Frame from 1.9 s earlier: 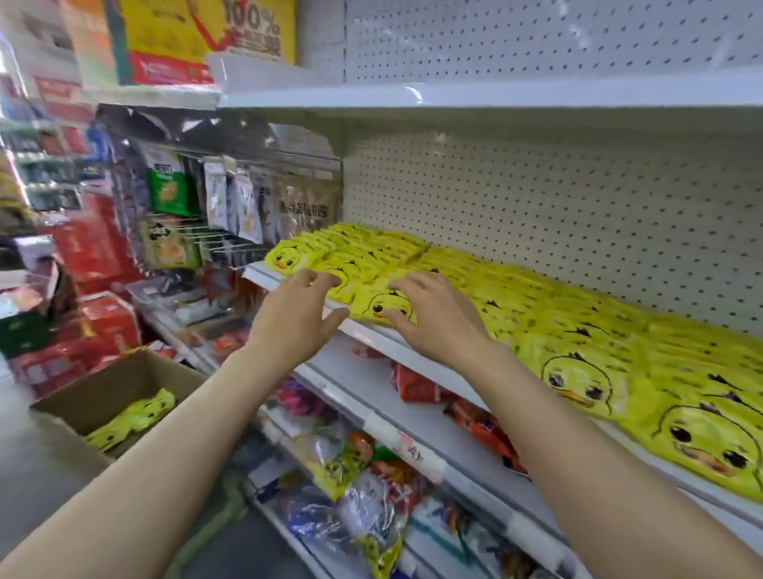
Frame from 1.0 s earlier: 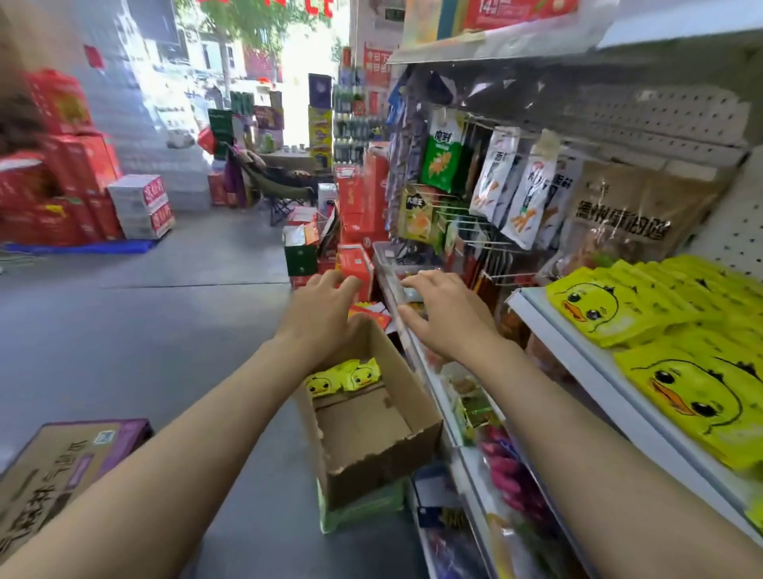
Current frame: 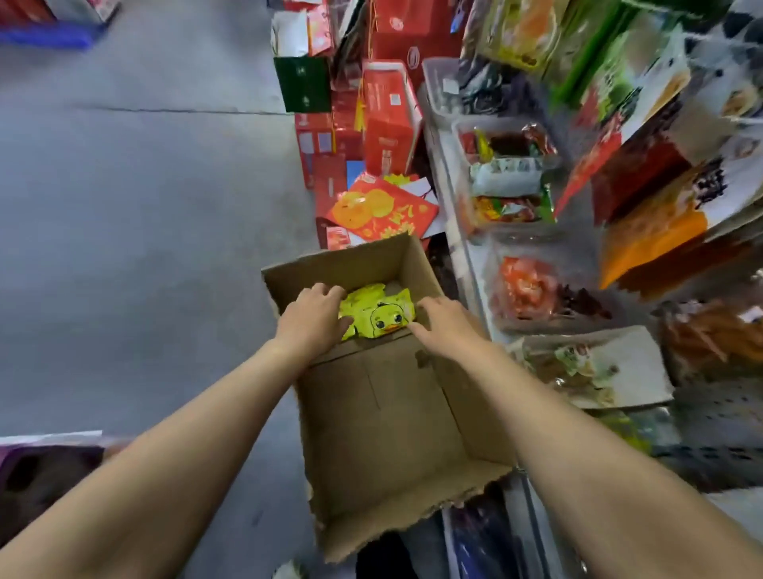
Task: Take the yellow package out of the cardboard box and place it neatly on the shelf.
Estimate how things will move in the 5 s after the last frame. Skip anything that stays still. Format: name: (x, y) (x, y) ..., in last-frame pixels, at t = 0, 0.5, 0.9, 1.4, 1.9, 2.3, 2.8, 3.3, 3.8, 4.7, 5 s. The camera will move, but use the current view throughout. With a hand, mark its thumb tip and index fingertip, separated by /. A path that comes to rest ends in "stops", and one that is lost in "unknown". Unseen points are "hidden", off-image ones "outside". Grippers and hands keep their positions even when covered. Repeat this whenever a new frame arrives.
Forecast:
yellow duck wipes pack: (346, 325) (317, 322) (320, 332) (338, 360) (369, 356) (390, 496) hidden hidden hidden hidden hidden
yellow duck wipes pack: (385, 315) (378, 315) (376, 345) (384, 359) (410, 367) (485, 502) hidden hidden hidden hidden hidden
left hand: (353, 316)/(342, 294) (340, 331)/(325, 308) (334, 333)/(316, 311) (345, 357)/(325, 343) (369, 344)/(360, 349) (390, 483)/(368, 489) unknown
right hand: (412, 321)/(420, 304) (377, 320)/(380, 297) (380, 347)/(383, 318) (381, 366)/(394, 355) (406, 373)/(412, 368) (477, 531)/(487, 518) unknown

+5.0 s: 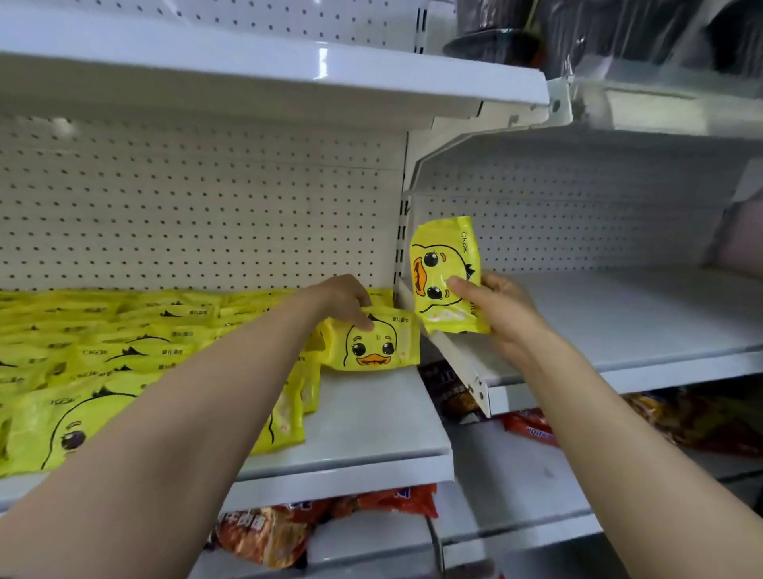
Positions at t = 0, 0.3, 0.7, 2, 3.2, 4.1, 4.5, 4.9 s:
yellow duck wipes pack: (370, 340) (367, 342) (359, 347) (358, 329) (358, 329) hidden hidden hidden
yellow duck wipes pack: (446, 275) (447, 268) (435, 272) (375, 368) (367, 364) hidden hidden hidden
left hand: (373, 325)/(366, 305) (367, 330)/(353, 312) (355, 335)/(354, 318) (360, 362)/(348, 343) (295, 327)/(282, 284) unknown
right hand: (448, 283)/(451, 278) (448, 276)/(449, 271) (438, 282)/(437, 274) (374, 363)/(372, 346) (332, 302)/(335, 283) unknown

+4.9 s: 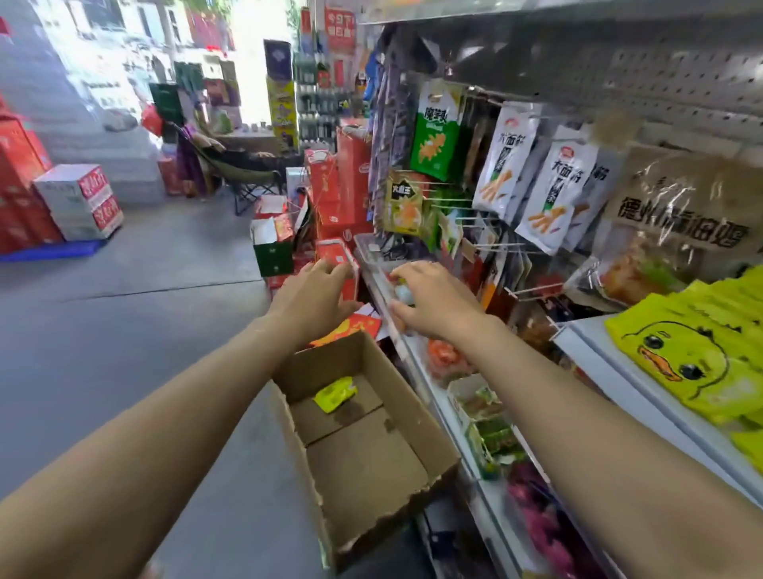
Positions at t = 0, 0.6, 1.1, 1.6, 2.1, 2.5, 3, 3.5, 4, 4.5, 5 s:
yellow duck wipes pack: (335, 394) (335, 394) (335, 394) (332, 396) (334, 405) (331, 405) (337, 405) (355, 399) (425, 384) (632, 450) hidden
left hand: (362, 304)/(349, 273) (321, 319)/(318, 307) (299, 378)/(296, 365) (303, 382)/(295, 378) (303, 382)/(294, 379) (302, 383)/(294, 380) (301, 385)/(293, 382) (311, 378)/(302, 375) (382, 332)/(386, 332) (606, 357)/(616, 344) unknown
right hand: (388, 300)/(393, 270) (350, 324)/(359, 316) (333, 385)/(338, 375) (336, 412)/(331, 386) (337, 402)/(336, 396) (335, 391)/(330, 407) (337, 406)/(342, 402) (358, 395)/(366, 395) (435, 376)/(446, 376) (679, 415)/(712, 419) unknown

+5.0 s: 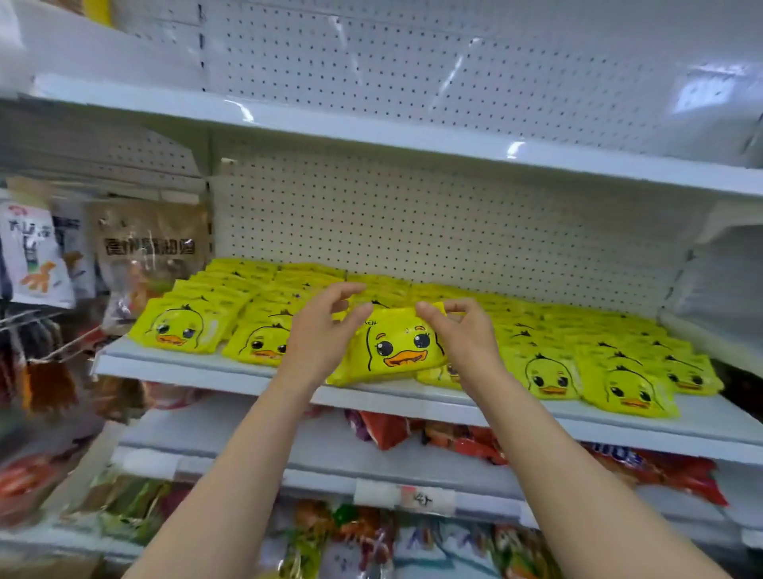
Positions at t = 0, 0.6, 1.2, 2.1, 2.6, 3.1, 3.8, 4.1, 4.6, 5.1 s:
yellow duck wipes pack: (391, 344) (706, 357) outside (714, 333) (748, 345) (734, 371) (707, 381) stops
left hand: (369, 305)/(366, 289) (666, 331)/(658, 321) (730, 341)/(728, 334) (664, 315)/(661, 314) (699, 318)/(692, 316) (706, 355)/(685, 339) (688, 376)/(661, 352) (692, 390)/(657, 358) (684, 361)/(665, 320) (543, 347)/(532, 307)
right hand: (415, 302)/(437, 306) (721, 320)/(725, 330) outside (741, 340)/(741, 342) (758, 333)/(752, 328) (719, 359)/(730, 354) (696, 383)/(689, 355) (695, 389)/(687, 357) (692, 344)/(687, 324) (576, 340)/(571, 309)

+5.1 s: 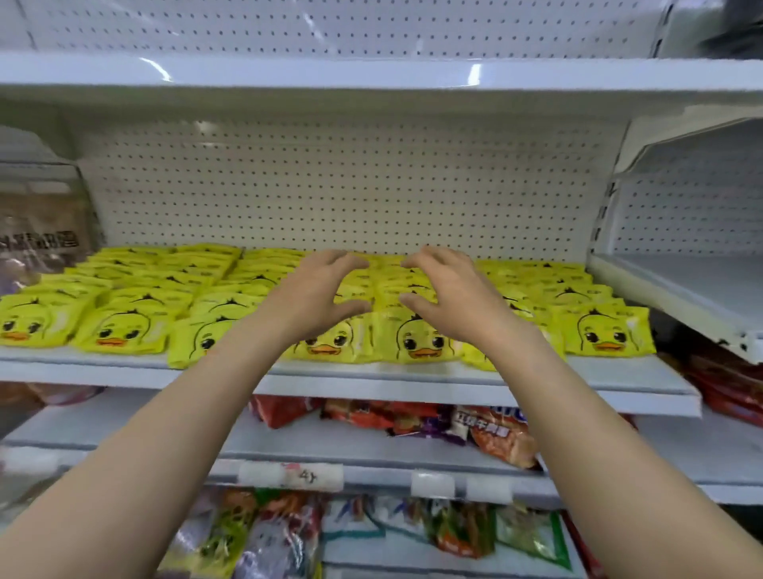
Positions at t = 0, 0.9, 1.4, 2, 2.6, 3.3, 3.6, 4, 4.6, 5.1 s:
row of yellow duck wipes packs: (48, 307) (48, 307) (48, 307) (48, 307) (77, 288) (79, 286) (66, 283) (68, 285) (74, 286) (83, 287)
left hand: (369, 306)/(364, 262) (89, 292)/(91, 251) (27, 292)/(35, 251) (25, 351)/(67, 278) (65, 324)/(86, 255) (62, 321)/(79, 249) (52, 298)/(48, 241) (64, 295)/(54, 243) (58, 249)/(84, 265) (62, 231)/(104, 253)
right hand: (402, 294)/(406, 260) (110, 269)/(115, 239) (59, 275)/(71, 246) (32, 345)/(67, 280) (70, 318)/(91, 258) (79, 317)/(103, 255) (64, 317)/(97, 249) (72, 317)/(102, 250) (63, 313)/(107, 249) (66, 312)/(106, 248)

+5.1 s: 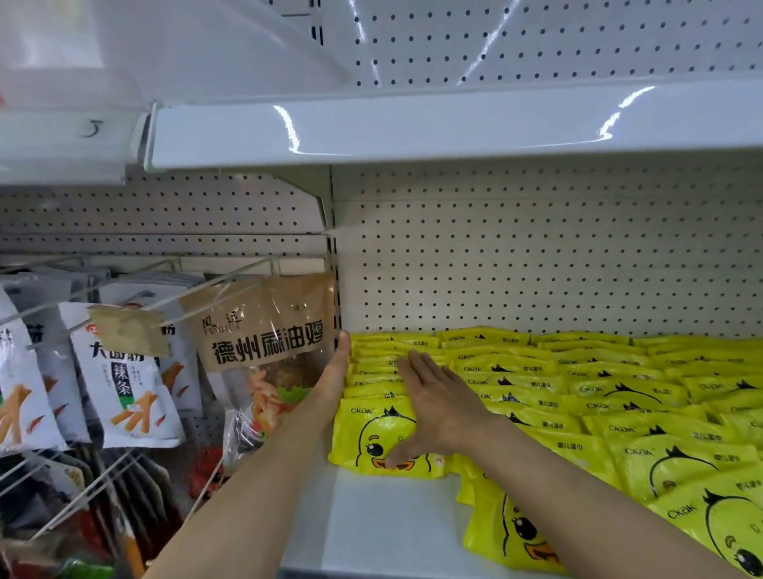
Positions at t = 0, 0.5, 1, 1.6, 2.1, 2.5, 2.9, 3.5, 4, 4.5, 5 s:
row of yellow duck wipes packs: (539, 466) (539, 466) (539, 466) (538, 487) (541, 442) (536, 425) (531, 415) (529, 415) (536, 424) (554, 425) (554, 425)
left hand: (347, 330)/(377, 353) (390, 360)/(359, 327) (397, 469)/(398, 364) (544, 551)/(522, 396) (532, 510)/(518, 376) (525, 481)/(514, 357) (510, 467)/(506, 349) (488, 464)/(494, 350) (488, 458)/(481, 345) (381, 487)/(391, 360) (373, 469)/(389, 356)
right hand: (385, 459)/(398, 350) (390, 466)/(398, 353) (423, 472)/(407, 362) (553, 533)/(542, 395) (558, 510)/(540, 384) (537, 467)/(528, 364) (533, 459)/(524, 362) (526, 456)/(524, 357) (523, 458)/(527, 361) (418, 468)/(427, 363) (401, 456)/(410, 367)

